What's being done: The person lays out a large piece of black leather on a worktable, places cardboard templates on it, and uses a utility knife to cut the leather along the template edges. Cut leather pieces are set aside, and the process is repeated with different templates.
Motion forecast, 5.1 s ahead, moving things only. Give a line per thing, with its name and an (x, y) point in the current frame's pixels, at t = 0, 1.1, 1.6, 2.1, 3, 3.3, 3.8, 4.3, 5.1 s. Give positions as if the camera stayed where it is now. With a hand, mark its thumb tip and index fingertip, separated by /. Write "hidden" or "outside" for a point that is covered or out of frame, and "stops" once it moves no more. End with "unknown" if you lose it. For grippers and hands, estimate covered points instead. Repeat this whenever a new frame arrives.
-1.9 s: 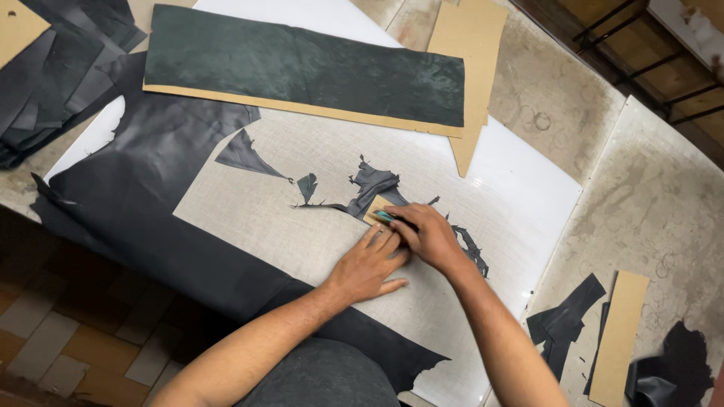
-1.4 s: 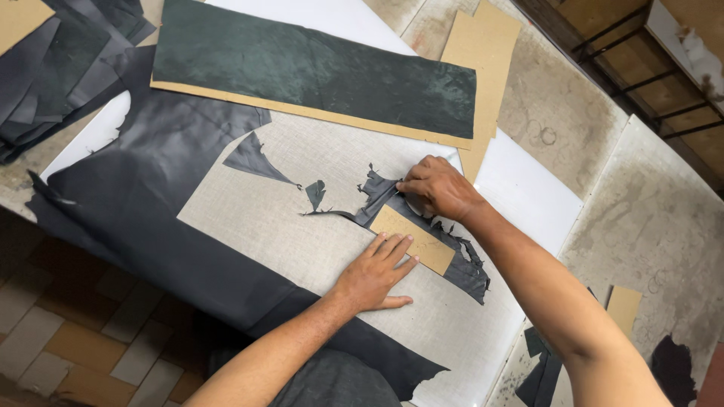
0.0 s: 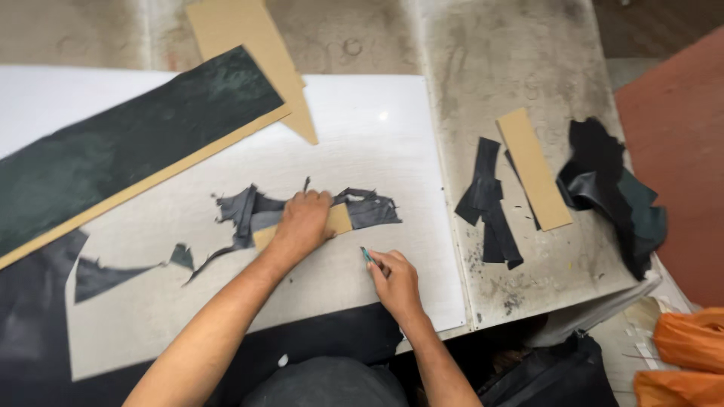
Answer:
teal utility knife: (369, 259) (463, 237) stops
small rectangular cardboard template: (303, 230) (500, 206) stops
large black leather hide: (181, 379) (181, 379) (181, 379) (181, 379) (166, 364) (157, 292) (227, 261) (233, 267) (243, 267)
ragged black leather scrap with thin tail: (241, 211) (330, 279) hidden hidden hidden hidden hidden hidden hidden
triangular black leather scrap: (104, 277) (104, 277) (103, 236) hidden hidden hidden hidden hidden hidden
left hand: (331, 235)/(324, 209) (349, 348)/(348, 335) (69, 261)/(40, 270) (99, 218)/(55, 189) outside outside outside (80, 344)/(62, 376) (302, 260)/(268, 223)
right hand: (371, 268)/(371, 255) (371, 218)/(383, 193) (352, 244)/(349, 235) (350, 260)/(352, 246) (393, 278)/(400, 275) (369, 185)/(386, 166) (408, 260)/(417, 253) (398, 260)/(408, 265) (422, 277)/(434, 266)

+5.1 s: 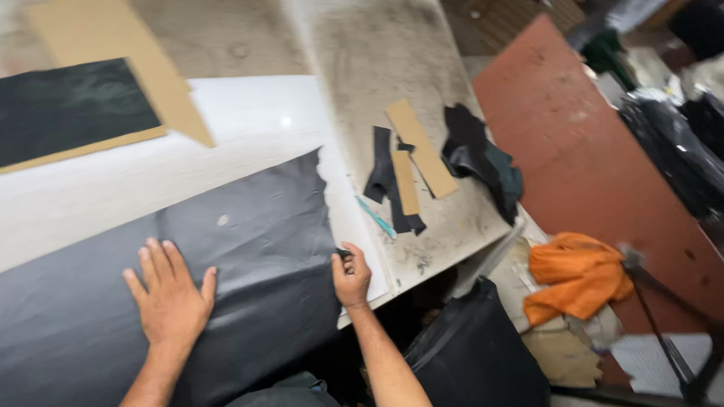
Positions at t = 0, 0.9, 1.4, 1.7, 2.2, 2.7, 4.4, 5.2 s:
large black leather hide: (147, 288) (156, 289) (79, 320) (71, 325) (79, 308) (68, 342) stops
long dark green leather panel: (57, 111) (57, 111) (57, 111) (57, 111) (57, 111) (57, 111) hidden outside
long tapered cardboard template: (74, 149) (74, 149) (74, 149) (74, 149) (74, 149) (74, 149) hidden (270, 185)
left hand: (213, 265)/(167, 236) (113, 296)/(34, 271) outside outside outside outside unknown
right hand: (338, 256)/(347, 243) (352, 252)/(353, 245) (28, 398)/outside outside outside outside (243, 292)/(253, 262) (315, 280)/(317, 262)

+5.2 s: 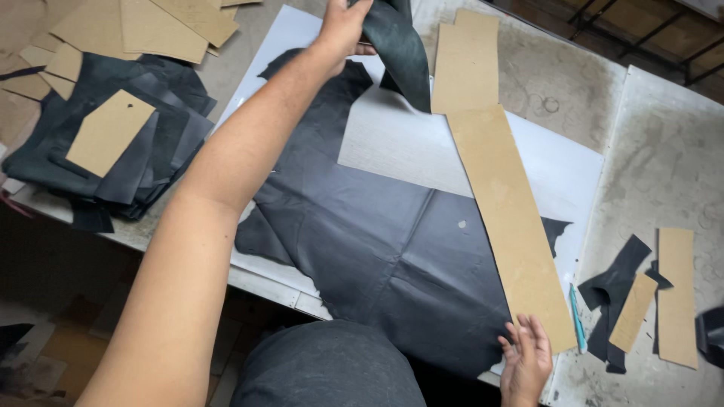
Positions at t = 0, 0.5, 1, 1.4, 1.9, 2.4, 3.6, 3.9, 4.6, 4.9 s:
large black leather hide: (373, 243) (373, 243) (372, 235) (376, 242) (391, 251) stops
long dark green leather panel: (396, 40) (340, 68) stops
long tapered cardboard template: (509, 226) (509, 218) (579, 226) (676, 264) (705, 284) (648, 265) (425, 245) (404, 235) (400, 238) (388, 231)
left hand: (375, 10)/outside (252, 178)/(243, 175) (256, 208)/(240, 213) (251, 214)/(239, 213) (448, 286)/(438, 237) (473, 328)/(487, 281) (280, 203)/(266, 172) (299, 205)/(284, 186) (313, 217)/(289, 188) (306, 216)/(284, 191)
right hand: (525, 333)/(534, 319) (556, 338)/(561, 336) (621, 357)/(649, 355) outside outside outside (528, 313)/(543, 293) (514, 306)/(539, 288) (529, 328)/(540, 314) (453, 389)/(463, 364)

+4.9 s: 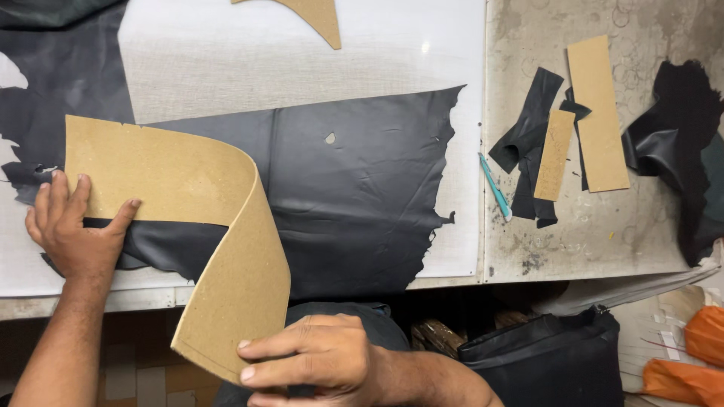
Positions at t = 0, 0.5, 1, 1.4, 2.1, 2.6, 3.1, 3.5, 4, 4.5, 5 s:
long tapered cardboard template: (232, 192) (250, 174) (255, 178) (258, 189) (232, 189) (231, 190) (225, 199) (246, 189) (256, 189) (347, 248) (275, 192)
left hand: (137, 209)/(89, 192) (132, 215)/(65, 182) (142, 221)/(73, 183) (151, 222)/(91, 189) (134, 223)/(78, 192) (137, 218)/(74, 190) (144, 223)/(88, 192) (144, 220)/(89, 193) (126, 217)/(91, 197) (204, 398)/(218, 397) (42, 229)/(45, 191)
right hand: (254, 402)/(253, 374) (397, 230)/(402, 210) (412, 232)/(420, 217) (416, 249)/(422, 241) (412, 255)/(419, 242) (323, 356)/(327, 339) outside/(297, 384) (401, 269)/(411, 251) (413, 249)/(428, 230) (404, 233)/(430, 213) (406, 234)/(432, 210)

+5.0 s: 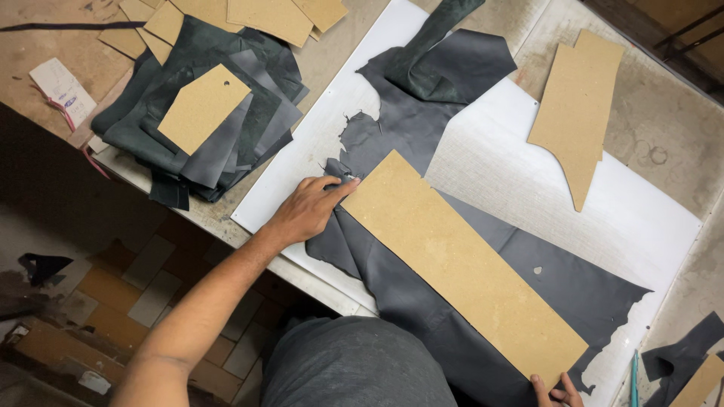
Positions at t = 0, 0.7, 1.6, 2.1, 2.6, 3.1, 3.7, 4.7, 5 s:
teal utility knife: (635, 380) (635, 380) (657, 385) (354, 200) (355, 169) (390, 136) (442, 206) (584, 351) (567, 392)
long tapered cardboard template: (464, 266) (462, 259) (447, 258) stops
left hand: (330, 199)/(355, 181) (328, 204)/(347, 198) (383, 245)/(379, 214) (390, 257)/(371, 215) (384, 252)/(367, 212) (389, 246)/(370, 205) (386, 251)/(387, 187) (544, 380)/(584, 334) (550, 378)/(590, 332)
right hand: (531, 362)/(562, 357) (535, 373)/(562, 367) (632, 373)/(654, 370) (367, 208)/(358, 193) (366, 172)/(349, 168) (401, 137)/(384, 133) (443, 209)/(441, 205) (584, 356)/(590, 351) (569, 385)/(577, 379)

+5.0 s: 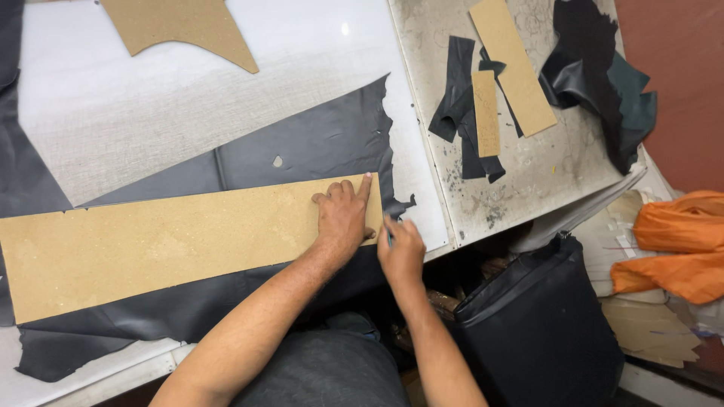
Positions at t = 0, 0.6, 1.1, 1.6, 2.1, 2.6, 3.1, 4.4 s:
teal utility knife: (388, 232) (433, 229) (102, 348) (15, 375) outside (179, 287) (417, 234) (76, 192)
left hand: (372, 232)/(366, 172) (334, 236)/(329, 195) (17, 307)/(32, 273) outside/(3, 271) (15, 294)/(48, 247) outside/(48, 249) outside/(54, 240) (138, 278)/(80, 256)
right hand: (384, 226)/(386, 215) (429, 238)/(422, 234) (114, 352)/(97, 336) (19, 383)/outside outside (194, 291)/(169, 283) (411, 235)/(404, 225) (86, 193)/(67, 193)

